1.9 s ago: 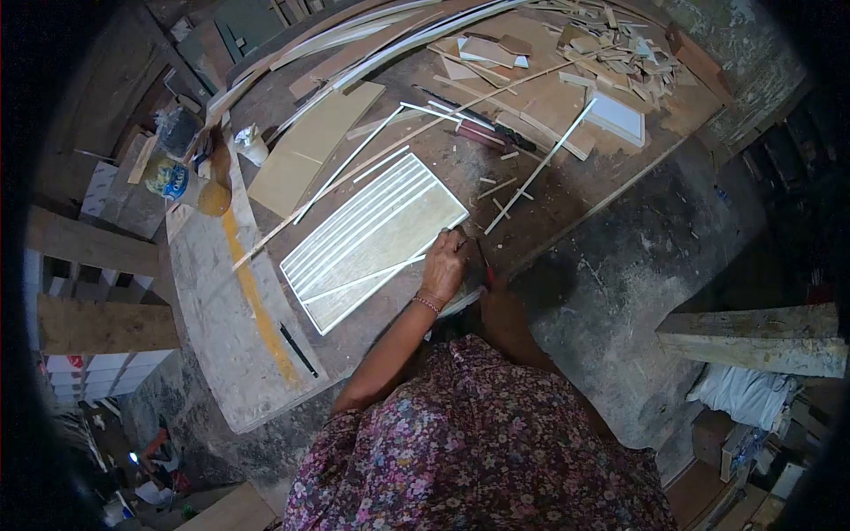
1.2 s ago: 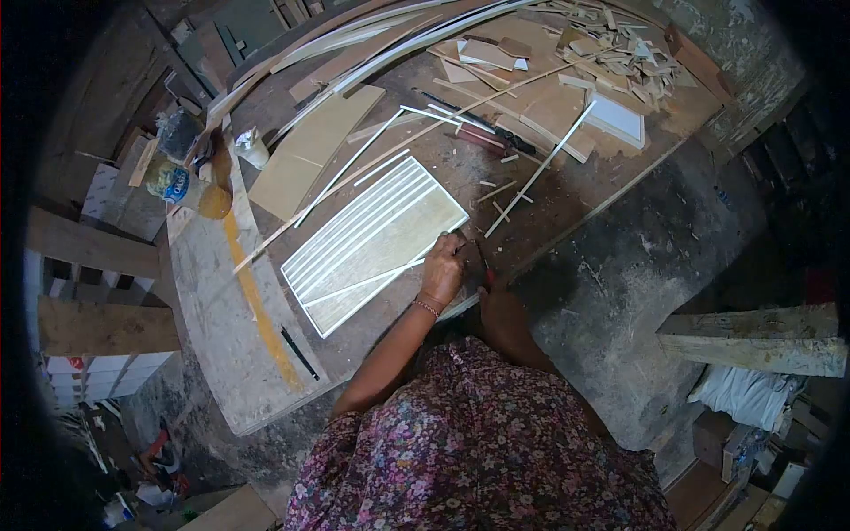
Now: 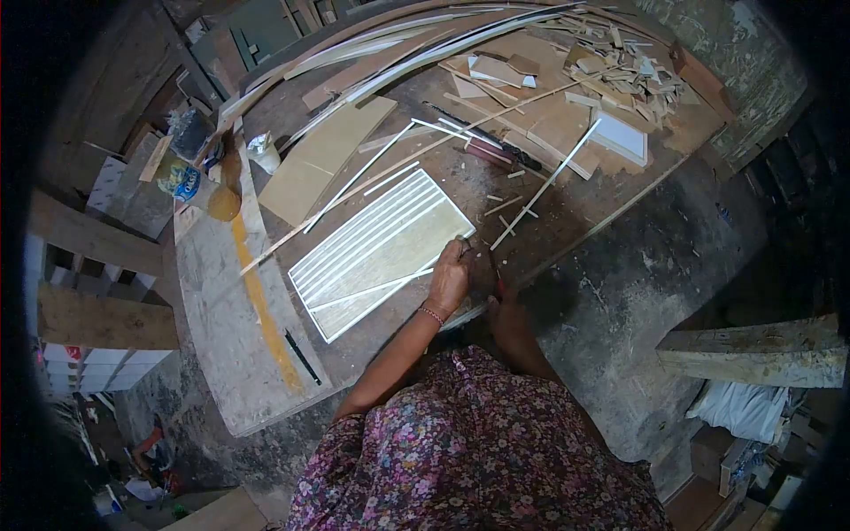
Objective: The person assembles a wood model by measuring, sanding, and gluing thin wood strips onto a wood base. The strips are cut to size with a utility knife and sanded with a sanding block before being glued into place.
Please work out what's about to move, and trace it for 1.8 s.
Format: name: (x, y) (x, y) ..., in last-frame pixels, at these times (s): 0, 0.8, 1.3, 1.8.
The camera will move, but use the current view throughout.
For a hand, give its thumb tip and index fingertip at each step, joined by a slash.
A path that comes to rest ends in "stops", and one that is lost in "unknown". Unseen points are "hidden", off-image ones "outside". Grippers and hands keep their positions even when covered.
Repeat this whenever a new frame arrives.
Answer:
thin white wood strip: (389, 284) (386, 265) (368, 277) (372, 312)
red utility knife: (501, 285) (517, 258) (504, 226) (484, 257)
left hand: (471, 262)/(472, 255) (459, 229)/(459, 215) (447, 234)/(445, 229) (441, 273)/(442, 270)
right hand: (494, 300)/(506, 290) (504, 270)/(514, 249) (470, 237)/(473, 232) (462, 264)/(466, 258)

